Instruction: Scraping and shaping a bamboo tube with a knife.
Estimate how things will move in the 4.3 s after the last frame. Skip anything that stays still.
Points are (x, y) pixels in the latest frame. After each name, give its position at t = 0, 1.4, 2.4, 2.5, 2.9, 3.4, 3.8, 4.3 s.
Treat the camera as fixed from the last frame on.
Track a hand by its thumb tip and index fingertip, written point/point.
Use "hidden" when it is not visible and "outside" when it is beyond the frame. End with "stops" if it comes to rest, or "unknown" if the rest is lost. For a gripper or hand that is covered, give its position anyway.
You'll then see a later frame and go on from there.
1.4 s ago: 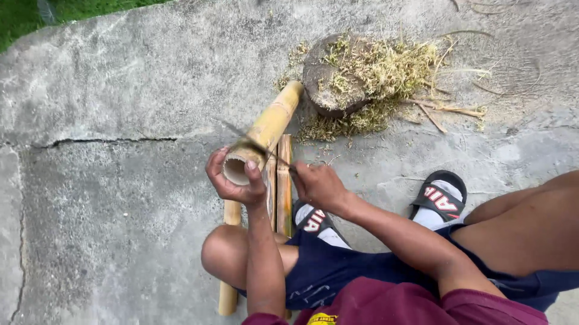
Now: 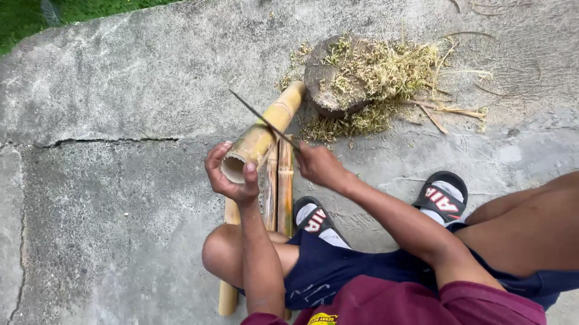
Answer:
long knife with wooden handle: (274, 130) (274, 130) (272, 135) (271, 137) (258, 143) (281, 123) (279, 128) (285, 122)
left hand: (247, 164)/(225, 149) (246, 159)/(222, 151) (237, 153)/(218, 150) (238, 154)/(218, 150) (243, 155)/(221, 148) (245, 156)/(224, 151) (241, 156)/(221, 152) (234, 154)/(218, 152)
right hand: (294, 160)/(298, 164) (297, 157)/(304, 161) (293, 153)/(299, 152) (293, 157)/(299, 155) (289, 165)/(294, 162) (298, 149)/(301, 151) (298, 149)/(302, 153) (308, 146)/(309, 144)

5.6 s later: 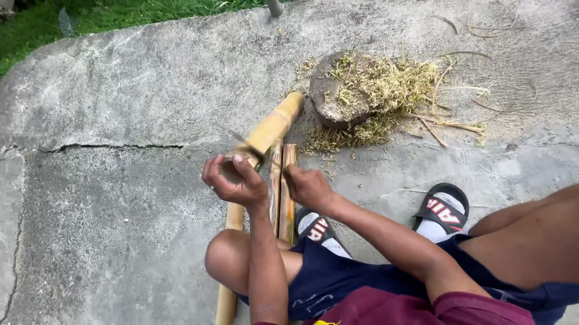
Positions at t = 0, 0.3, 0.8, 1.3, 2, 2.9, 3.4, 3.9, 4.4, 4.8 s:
hollow bamboo tube: (266, 135) (264, 131) (251, 119) (254, 107) (246, 104) (269, 125) (270, 118) (270, 126) stops
long knife with wooden handle: (266, 159) (298, 121) (257, 79) (261, 80) (352, 139) (284, 130) (261, 127) (262, 142) (303, 125) (295, 129)
left hand: (236, 159)/(222, 157) (236, 162)/(227, 141) (226, 143)/(212, 105) (326, 175)/(320, 159) (254, 85)/(208, 72) (269, 152)/(232, 125) (264, 146)/(231, 132) (262, 146)/(228, 134) (264, 150)/(229, 138) (263, 152)/(228, 139)
right hand: (286, 175)/(290, 173) (293, 145)/(304, 154) (260, 120)/(267, 95) (268, 104)/(277, 86) (351, 158)/(350, 150) (305, 157)/(308, 159) (290, 150)/(294, 147) (289, 164)/(295, 165) (320, 155)/(323, 156) (309, 152)/(312, 155)

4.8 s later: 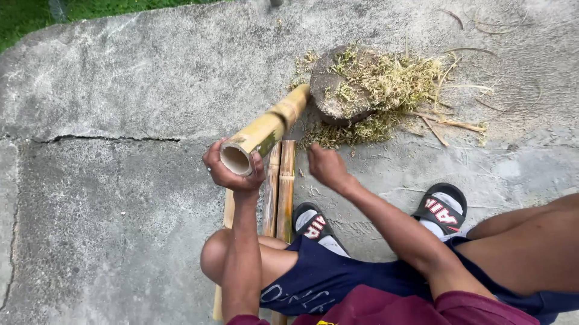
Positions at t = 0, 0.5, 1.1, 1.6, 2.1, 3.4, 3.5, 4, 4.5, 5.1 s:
long knife with wooden handle: (293, 132) (260, 144) (258, 146) (307, 136) (310, 134) (271, 145) (272, 156) (271, 151) (298, 132) (277, 149)
right hand: (307, 155)/(310, 159) (293, 163)/(298, 163) (290, 177)/(288, 169) (321, 169)/(324, 169) (324, 161)/(328, 166) (296, 168)/(301, 174) (293, 172)/(298, 175) (292, 164)/(296, 166) (312, 163)/(312, 166) (299, 173)/(302, 177)

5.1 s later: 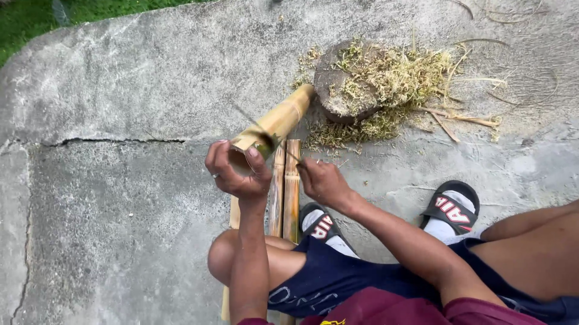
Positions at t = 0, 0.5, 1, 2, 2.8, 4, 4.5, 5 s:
long knife with wooden handle: (279, 143) (300, 128) (260, 151) (270, 147) (268, 146) (274, 138) (264, 146) (285, 135)
left hand: (250, 152)/(226, 144) (250, 153)/(224, 136) (256, 154)/(228, 146) (262, 155)/(235, 146) (259, 154)/(232, 145) (256, 156)/(230, 144) (254, 156)/(228, 145) (246, 151)/(225, 143)
right hand: (301, 167)/(305, 171) (316, 159)/(316, 157) (293, 171)/(297, 169) (299, 169)/(303, 170) (298, 172)/(301, 171) (300, 163)/(304, 167) (293, 174)/(297, 174) (305, 157)/(309, 160)

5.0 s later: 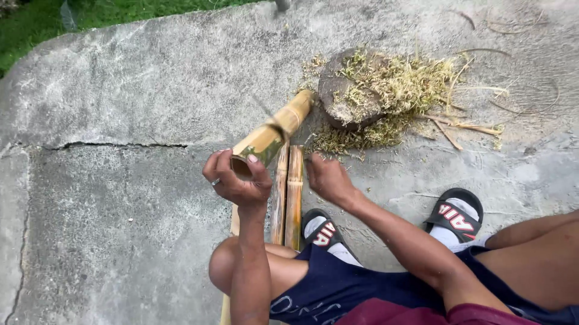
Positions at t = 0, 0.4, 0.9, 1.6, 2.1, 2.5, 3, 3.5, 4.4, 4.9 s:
long knife with wooden handle: (288, 137) (263, 152) (262, 152) (309, 134) (277, 137) (277, 136) (274, 145) (292, 127) (262, 151) (269, 146)
left hand: (249, 152)/(228, 143) (251, 151)/(230, 144) (252, 151)/(235, 145) (251, 151)/(237, 145) (245, 148)/(232, 144) (250, 151)/(236, 144) (252, 154)/(240, 148) (243, 152)/(231, 148) (246, 149)/(229, 145) (251, 147)/(236, 143)
right hand: (307, 159)/(311, 163) (289, 172)/(293, 171) (290, 175)/(295, 175) (321, 159)/(322, 166) (298, 162)/(303, 166) (303, 162)/(307, 166) (297, 167)/(300, 169) (307, 145)/(309, 151) (285, 175)/(291, 174) (293, 171)/(297, 172)

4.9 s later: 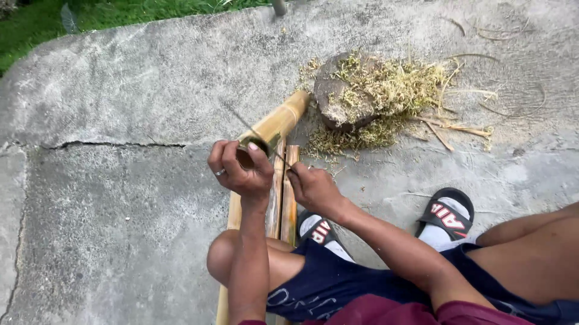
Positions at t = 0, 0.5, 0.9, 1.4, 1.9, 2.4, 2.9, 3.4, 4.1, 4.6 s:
long knife with wooden handle: (269, 147) (271, 151) (298, 131) (261, 156) (279, 143) (275, 140) (278, 154) (281, 146) (294, 128) (297, 136)
left hand: (250, 146)/(236, 142) (252, 149)/(238, 144) (233, 146)/(222, 142) (258, 158)/(231, 149) (250, 157)/(225, 149) (248, 161)/(224, 153) (257, 162)/(232, 154) (259, 158)/(234, 149) (262, 162)/(239, 151) (262, 156)/(236, 147)
right hand: (292, 171)/(296, 172) (294, 171)/(299, 173) (312, 160)/(314, 163) (291, 181)/(290, 171) (303, 164)/(307, 165) (298, 168)/(303, 167) (301, 179)/(306, 178) (304, 171)/(311, 172) (312, 154)/(316, 154) (311, 157)/(316, 160)

